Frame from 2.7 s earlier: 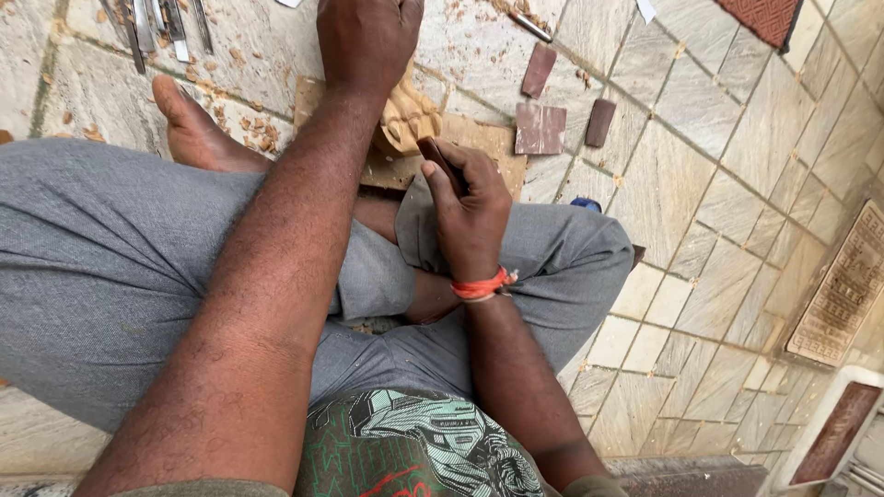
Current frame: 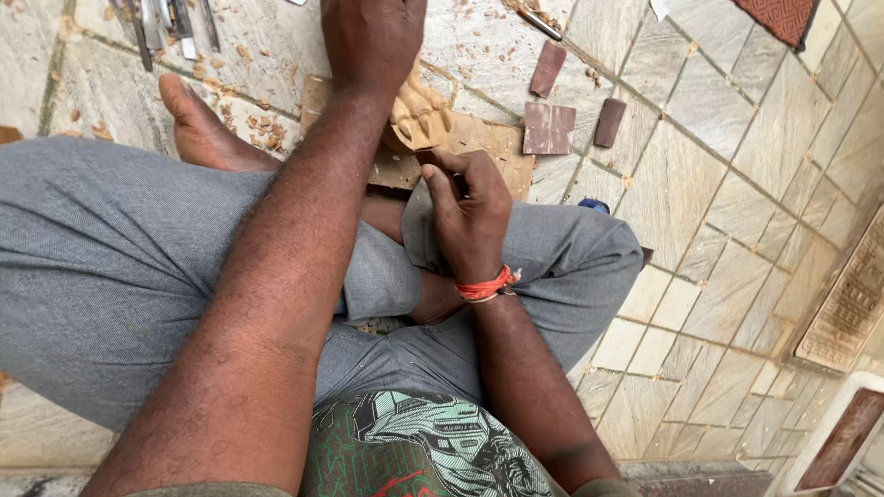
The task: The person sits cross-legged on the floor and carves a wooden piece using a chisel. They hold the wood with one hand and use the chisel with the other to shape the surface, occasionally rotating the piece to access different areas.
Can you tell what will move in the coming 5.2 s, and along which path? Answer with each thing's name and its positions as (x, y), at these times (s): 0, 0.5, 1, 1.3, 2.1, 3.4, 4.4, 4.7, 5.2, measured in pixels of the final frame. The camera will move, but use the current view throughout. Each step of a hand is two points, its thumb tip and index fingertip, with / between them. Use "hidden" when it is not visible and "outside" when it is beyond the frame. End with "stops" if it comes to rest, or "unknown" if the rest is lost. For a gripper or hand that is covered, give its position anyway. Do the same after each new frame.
carved wooden lion-paw leg: (395, 66) (402, 58) (408, 49) outside (390, 3) (384, 12) (399, 28) (382, 21) (382, 89)
folded reddish-brown sandpaper: (435, 162) (408, 118) (424, 130) (420, 115) (425, 121) (436, 141) (548, 161) (545, 157) (497, 153)
right hand: (428, 161)/(440, 154) (409, 124)/(422, 114) (417, 132)/(430, 127) (411, 111)/(424, 110) (412, 116)/(431, 116) (428, 141)/(448, 143) (554, 141)/(553, 135) (562, 139)/(554, 125) (495, 151)/(497, 148)

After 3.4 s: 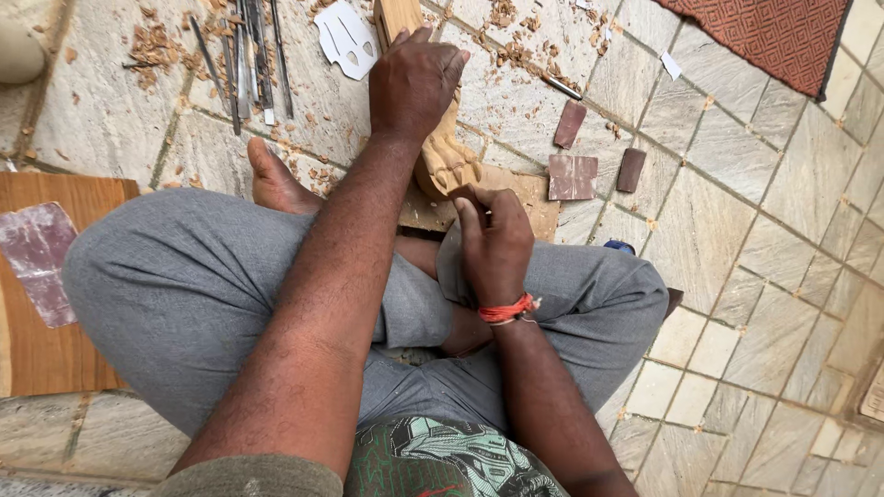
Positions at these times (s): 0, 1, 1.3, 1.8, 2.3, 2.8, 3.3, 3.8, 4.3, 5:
carved wooden lion-paw leg: (425, 99) (437, 110) (424, 104) (423, 159) (426, 191) (416, 190) (419, 195) (420, 193) (419, 190) (409, 190)
folded reddish-brown sandpaper: (468, 197) (567, 211) (564, 208) (522, 205) (479, 216) (474, 208) (470, 208) (474, 206) (485, 203) (476, 232)
left hand: (470, 52)/(446, 72) (433, 40)/(420, 41) (429, 49)/(399, 60) (420, 142)/(348, 88) (394, 168)/(329, 92) (362, 167)/(359, 168) (367, 174)/(365, 178) (364, 183)/(365, 183) (362, 176)/(363, 175) (350, 175)/(353, 169)
right hand: (462, 198)/(478, 199) (572, 194)/(571, 189) (578, 192)/(571, 181) (520, 204)/(523, 202) (481, 210)/(483, 204) (479, 198)/(481, 190) (476, 197)/(479, 187) (478, 194)/(480, 186) (490, 201)/(486, 196) (479, 216)/(476, 207)

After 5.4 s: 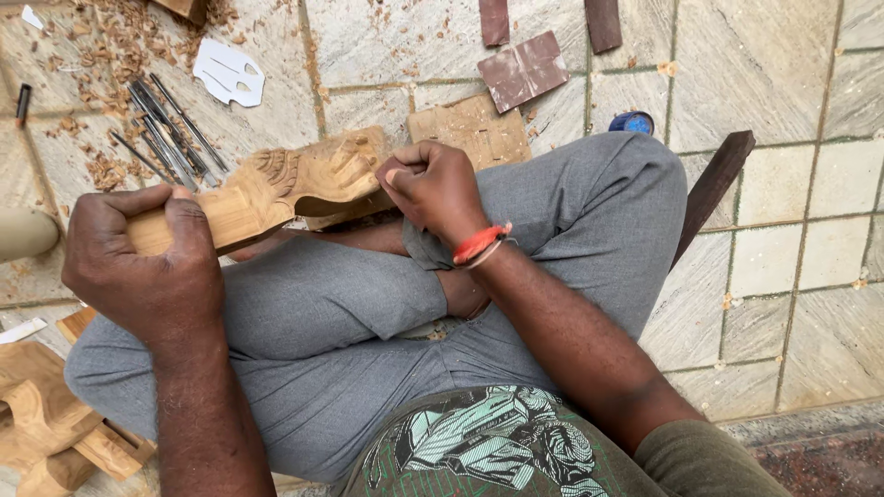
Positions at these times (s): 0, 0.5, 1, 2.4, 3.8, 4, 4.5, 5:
carved wooden lion-paw leg: (256, 193) (253, 191) (239, 181) (251, 174) (239, 218) (237, 209) (224, 191) (284, 108)
folded reddish-brown sandpaper: (395, 184) (392, 175) (379, 161) (398, 171) (382, 167) (384, 175) (375, 168) (369, 175)
left hand: (178, 217)/(166, 220) (163, 209)/(153, 201) (147, 200)/(136, 187) (152, 151)/(135, 147) (153, 207)/(141, 196) (145, 211)/(134, 200) (132, 184)/(116, 168) (225, 60)/(158, 79)
right hand: (391, 172)/(396, 159) (393, 170)/(394, 159) (382, 158)/(386, 142) (397, 166)/(395, 154) (380, 163)/(383, 155) (379, 172)/(383, 168) (369, 167)/(375, 165) (358, 176)/(373, 155)

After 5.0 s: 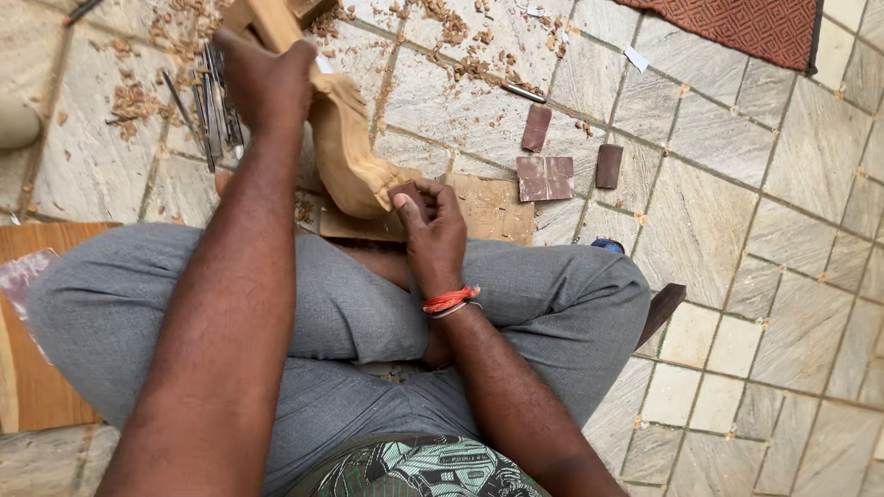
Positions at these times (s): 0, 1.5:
carved wooden lion-paw leg: (329, 110) (362, 132)
left hand: (301, 48)/(218, 30) (337, 63)/(320, 74)

